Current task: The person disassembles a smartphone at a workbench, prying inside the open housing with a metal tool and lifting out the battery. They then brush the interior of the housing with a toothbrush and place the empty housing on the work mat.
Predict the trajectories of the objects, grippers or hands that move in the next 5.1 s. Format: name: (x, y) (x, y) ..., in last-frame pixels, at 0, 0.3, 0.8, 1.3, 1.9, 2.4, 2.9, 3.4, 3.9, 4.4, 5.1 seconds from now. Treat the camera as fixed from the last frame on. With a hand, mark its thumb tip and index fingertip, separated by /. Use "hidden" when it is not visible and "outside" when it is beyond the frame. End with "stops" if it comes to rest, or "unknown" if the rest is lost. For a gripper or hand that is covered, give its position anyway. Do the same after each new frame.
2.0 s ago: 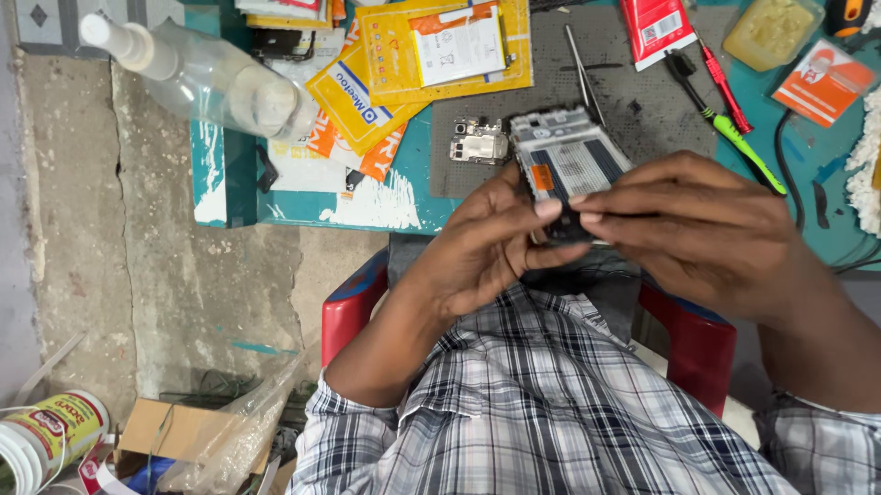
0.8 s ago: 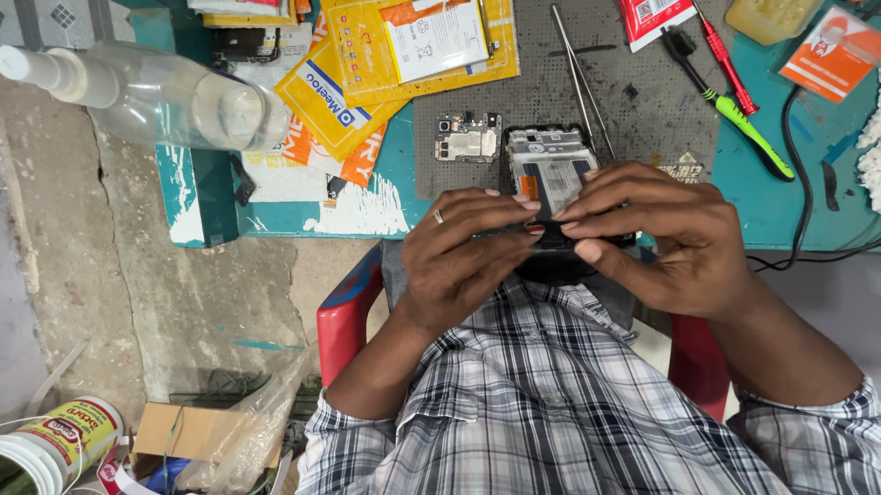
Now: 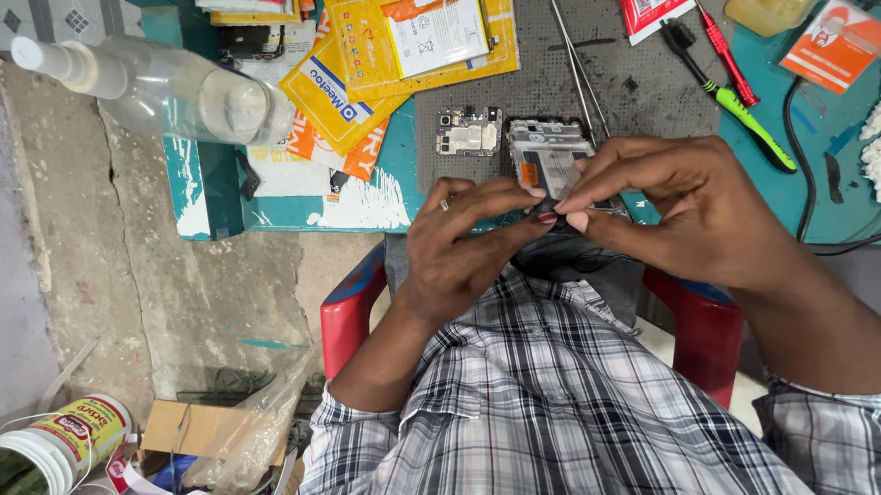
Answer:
open smartphone housing: (557, 176) (557, 180) (557, 181) (554, 174) (551, 176) (555, 180) (558, 174) (565, 192) (568, 184) (565, 200) (575, 118)
left hand: (530, 243)/(543, 223) (532, 235)/(528, 217) (535, 238)/(522, 226) (528, 237)/(522, 225) (530, 238)/(517, 228) (536, 233)/(538, 211) (534, 223)/(537, 204) (539, 238)/(549, 213) (544, 238)/(554, 214) (537, 258)/(552, 234) (610, 261)/(624, 231)
right hand: (579, 231)/(566, 208) (587, 230)/(568, 217) (588, 221)/(563, 209) (587, 209)/(559, 186) (593, 227)/(562, 211) (598, 227)/(564, 216) (581, 239)/(571, 213) (584, 252)/(576, 231) (588, 233)/(587, 209) (587, 254)/(588, 242) (642, 207)/(650, 195)

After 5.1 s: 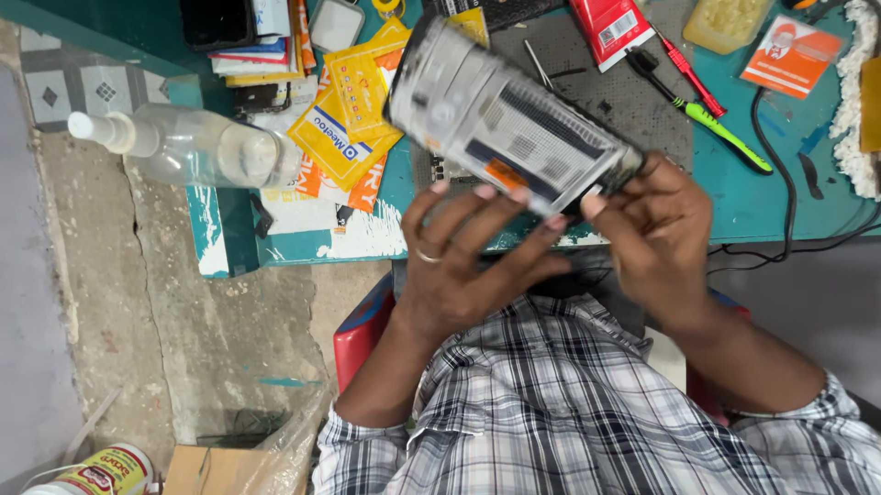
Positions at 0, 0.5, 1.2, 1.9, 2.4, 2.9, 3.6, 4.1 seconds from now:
open smartphone housing: (512, 127) (558, 195) (520, 207) (501, 256) (491, 232) (507, 240) (496, 231) (501, 203)
left hand: (554, 254)/(553, 222) (565, 190)/(543, 161) (530, 209)/(506, 194) (491, 229)/(483, 178) (495, 243)/(489, 203) (509, 248)/(499, 225) (493, 227)/(481, 194) (487, 221)/(474, 168)
right hand: (592, 203)/(599, 192) (590, 194)/(632, 104) (545, 199)/(555, 169) (521, 211)/(531, 188) (517, 237)/(541, 186) (535, 235)/(539, 202) (523, 225)/(532, 178) (495, 189)/(516, 120)

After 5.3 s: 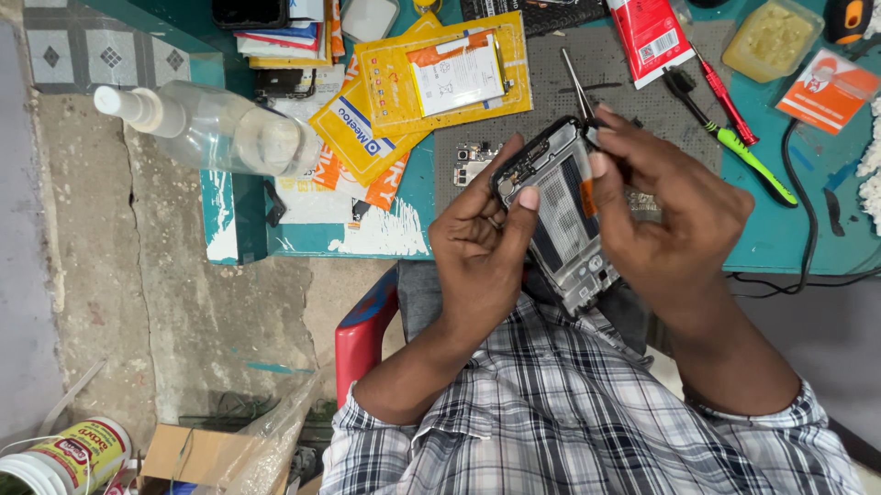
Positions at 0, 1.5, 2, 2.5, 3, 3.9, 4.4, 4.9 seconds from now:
open smartphone housing: (562, 217) (535, 262) (518, 278) (527, 336) (531, 344) (533, 341) (570, 335) (591, 318)
small black speaker module: (589, 133) (563, 192) (519, 216) (529, 253) (558, 273) (555, 272) (597, 278) (596, 271)
left hand: (533, 196)/(513, 141) (415, 240)/(508, 199) (419, 235)/(524, 202) (426, 222)/(540, 239) (444, 250)/(554, 274) (480, 260)/(561, 266) (567, 299)/(555, 227) (588, 332)/(572, 274)
right hand: (600, 158)/(609, 137) (595, 190)/(612, 171) (527, 266)/(528, 261) (552, 299)/(522, 267) (573, 324)/(548, 297) (594, 325)/(559, 296) (596, 314)/(604, 270) (626, 319)/(625, 281)

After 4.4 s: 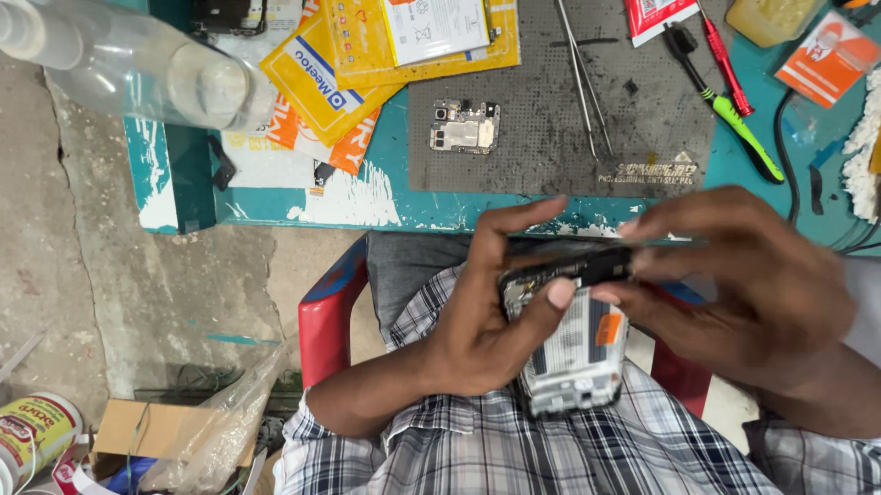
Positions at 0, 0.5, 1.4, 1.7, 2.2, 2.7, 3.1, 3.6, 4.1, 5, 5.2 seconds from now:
open smartphone housing: (570, 330) (593, 311) (569, 347) (565, 328) (580, 288) (579, 277) (590, 299) (571, 251) (526, 262) (527, 260) (523, 198)
small black speaker module: (603, 265) (599, 256) (594, 241) (602, 243) (622, 255) hidden hidden hidden (575, 205) (575, 190) (620, 155)
left hand: (566, 288)/(554, 205) (588, 326)/(577, 260) (545, 260)/(557, 172) (559, 267)/(555, 190) (586, 312)/(551, 208) (579, 286)/(563, 214) (583, 313)/(577, 207) (561, 252)/(553, 238) (555, 212)/(541, 206) (538, 180)/(547, 183) (366, 124)/(494, 97)
right hand: (600, 306)/(616, 256) (631, 311)/(633, 269) (616, 241)/(598, 219) (611, 251)/(597, 228) (614, 274)/(610, 235) (624, 261)/(610, 236) (627, 290)/(630, 255) (611, 244)/(621, 215) (574, 214)/(566, 200) (600, 194)/(579, 186) (626, 181)/(625, 170)

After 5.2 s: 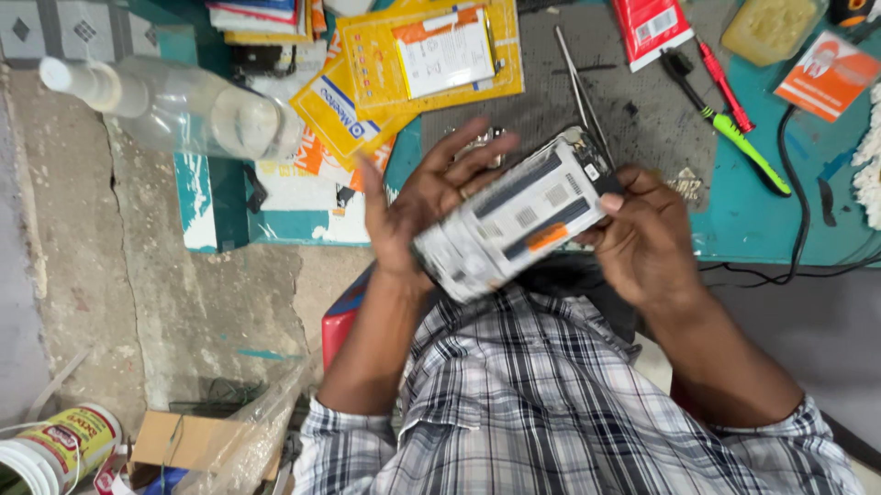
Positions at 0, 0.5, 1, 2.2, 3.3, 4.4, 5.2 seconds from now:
open smartphone housing: (518, 216) (340, 205) (399, 187) (504, 239) (519, 262) (510, 277) (530, 261)
phone motherboard with cameras: (479, 144) (479, 144) (494, 144) (562, 183) (548, 183) (526, 181) (543, 181)
small black speaker module: (603, 176) (421, 254) (435, 277) hidden (480, 345) (485, 363) (502, 356)
left hand: (371, 159)/(481, 131) (335, 221)/(313, 201) (397, 200)/(384, 176) (549, 249)/(497, 189) (491, 204)/(507, 214) (477, 220)/(495, 222) (541, 246)/(524, 182)
right hand: (610, 199)/(608, 189) (492, 191)/(497, 170) (495, 169)/(492, 120) (601, 205)/(609, 173) (568, 236)/(568, 185) (551, 249)/(538, 208) (572, 238)/(553, 211)

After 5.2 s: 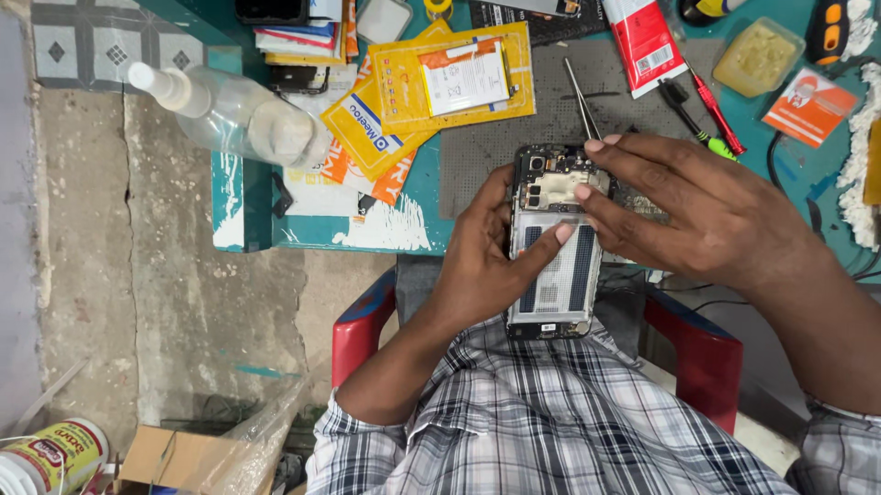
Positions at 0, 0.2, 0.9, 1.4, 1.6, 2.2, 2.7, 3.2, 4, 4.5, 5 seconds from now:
open smartphone housing: (556, 243) (555, 245) (553, 250) (551, 201) (553, 191) (537, 200) (525, 202) stops
phone motherboard with cameras: (563, 180) (562, 181) (555, 187) (532, 153) (529, 150) (506, 150) (497, 153) (487, 155) (493, 154) (496, 154) (500, 155)
long metal tweezers: (582, 102) (582, 102) (582, 102) (582, 102) (582, 102) (582, 102) (582, 102) (602, 89) (703, 118) (697, 107) (651, 112)
small black speaker module: (529, 331) (528, 331) (533, 334) (578, 288) (593, 280) (560, 291) (546, 294) (534, 301) stops
left hand: (566, 229)/(552, 172) (567, 230)/(552, 171) (528, 193)/(551, 190) (506, 178)/(525, 161) (541, 197)/(519, 167) (528, 181)/(464, 117) (518, 185)/(446, 117) (508, 185)/(441, 114) unknown
right hand: (597, 218)/(583, 188) (600, 226)/(583, 194) (598, 233)/(579, 192) (597, 188)/(608, 171) (601, 179)/(606, 167) (585, 227)/(590, 184) (635, 156)/(650, 139) (619, 140)/(634, 95) (627, 144)/(645, 112) (618, 138)/(630, 118) (637, 132)/(629, 114)

